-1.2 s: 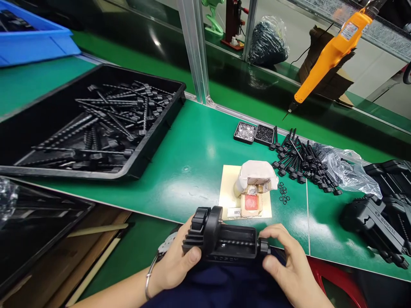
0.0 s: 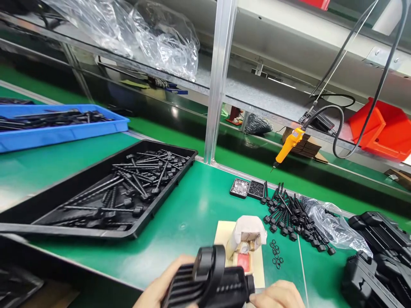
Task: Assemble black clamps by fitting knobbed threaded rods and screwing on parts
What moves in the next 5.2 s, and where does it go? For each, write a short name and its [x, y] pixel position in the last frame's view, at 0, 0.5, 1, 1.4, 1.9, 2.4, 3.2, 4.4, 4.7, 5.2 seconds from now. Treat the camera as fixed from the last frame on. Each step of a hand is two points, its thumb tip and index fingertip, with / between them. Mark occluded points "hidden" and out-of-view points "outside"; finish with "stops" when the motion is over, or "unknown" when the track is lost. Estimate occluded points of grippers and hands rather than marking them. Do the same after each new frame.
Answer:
black plastic clamp body: hidden [291, 266] [266, 255] [265, 242] [269, 231] [266, 236] [260, 249] [262, 242] [262, 240] [260, 248]
small silver washer: hidden hidden hidden hidden hidden [246, 177] [258, 225] [267, 238] [268, 240] hidden
small black screw: hidden hidden hidden hidden hidden hidden hidden hidden [259, 181] [259, 223]

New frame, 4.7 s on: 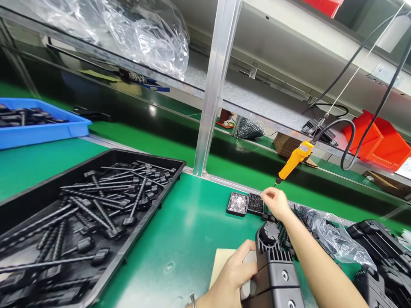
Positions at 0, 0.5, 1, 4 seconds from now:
black plastic clamp body: [277, 276] [281, 295] [281, 296] [280, 291]
orange electric screwdriver: [295, 160] [295, 160] [295, 160] [375, 238]
small black screw: [261, 196] [288, 272] [287, 270] [282, 270]
left hand: [269, 293]/[272, 270] outside/[277, 284] outside/[273, 288] outside/[275, 298]
right hand: [257, 193]/[260, 197] [287, 275]/[291, 283] [284, 279]/[291, 257] unknown

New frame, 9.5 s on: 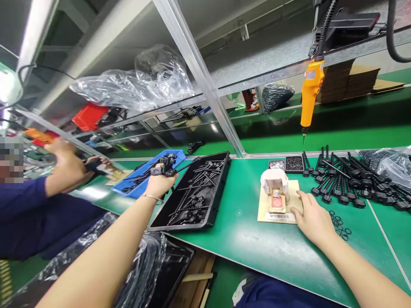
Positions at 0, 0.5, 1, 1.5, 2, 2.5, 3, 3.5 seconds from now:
bunch of black knobbed rods: [166, 165] [191, 170] [276, 245] [294, 249] [302, 251] [304, 250] [298, 250] [298, 250]
black knobbed threaded rod: hidden hidden hidden hidden hidden hidden [339, 243] [305, 199]
left hand: [181, 170]/[178, 166] [204, 168]/[194, 176] [289, 256]/[289, 257] [278, 257]/[299, 222] [288, 258]/[306, 238] [303, 256]/[311, 236] [306, 241]/[307, 218] [296, 198]/[297, 199]
right hand: [296, 208]/[297, 195] [297, 208]/[296, 195] [324, 271]/[313, 249] [350, 261]/[334, 251] [352, 233]/[345, 233] [345, 246]/[340, 240] [354, 241]/[351, 237] [350, 227]/[343, 231]

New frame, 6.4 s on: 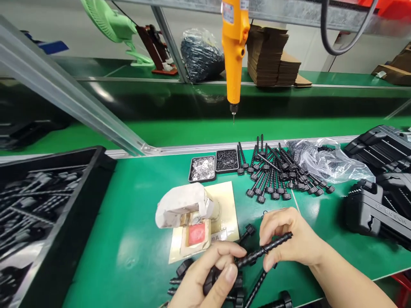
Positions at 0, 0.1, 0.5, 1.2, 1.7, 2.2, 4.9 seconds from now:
black knobbed threaded rod: [257, 253] [259, 250] [262, 270] [273, 275] [247, 286] [251, 293] [257, 153]
small black rubber ring: [266, 249] [266, 246] [255, 272] [237, 265] hidden hidden hidden
right hand: [268, 285]/[263, 245] [264, 278]/[260, 243] [248, 296]/[242, 264] [238, 271]/[231, 268] [248, 273]/[239, 254] [244, 269]/[245, 262] [250, 154]/[254, 151]

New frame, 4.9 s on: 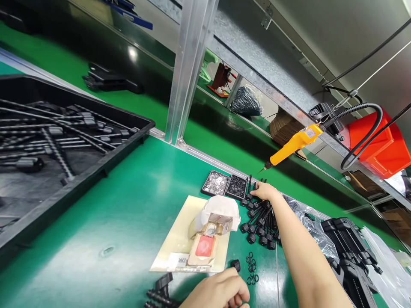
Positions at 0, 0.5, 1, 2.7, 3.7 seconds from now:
black knobbed threaded rod: hidden hidden hidden [240, 256] [259, 262]
small black rubber ring: hidden hidden hidden [262, 245] [281, 250]
right hand: [253, 192]/[256, 190] [251, 198]/[253, 197] [249, 204]/[252, 197] [265, 246]/[265, 251] [280, 256]/[282, 259]

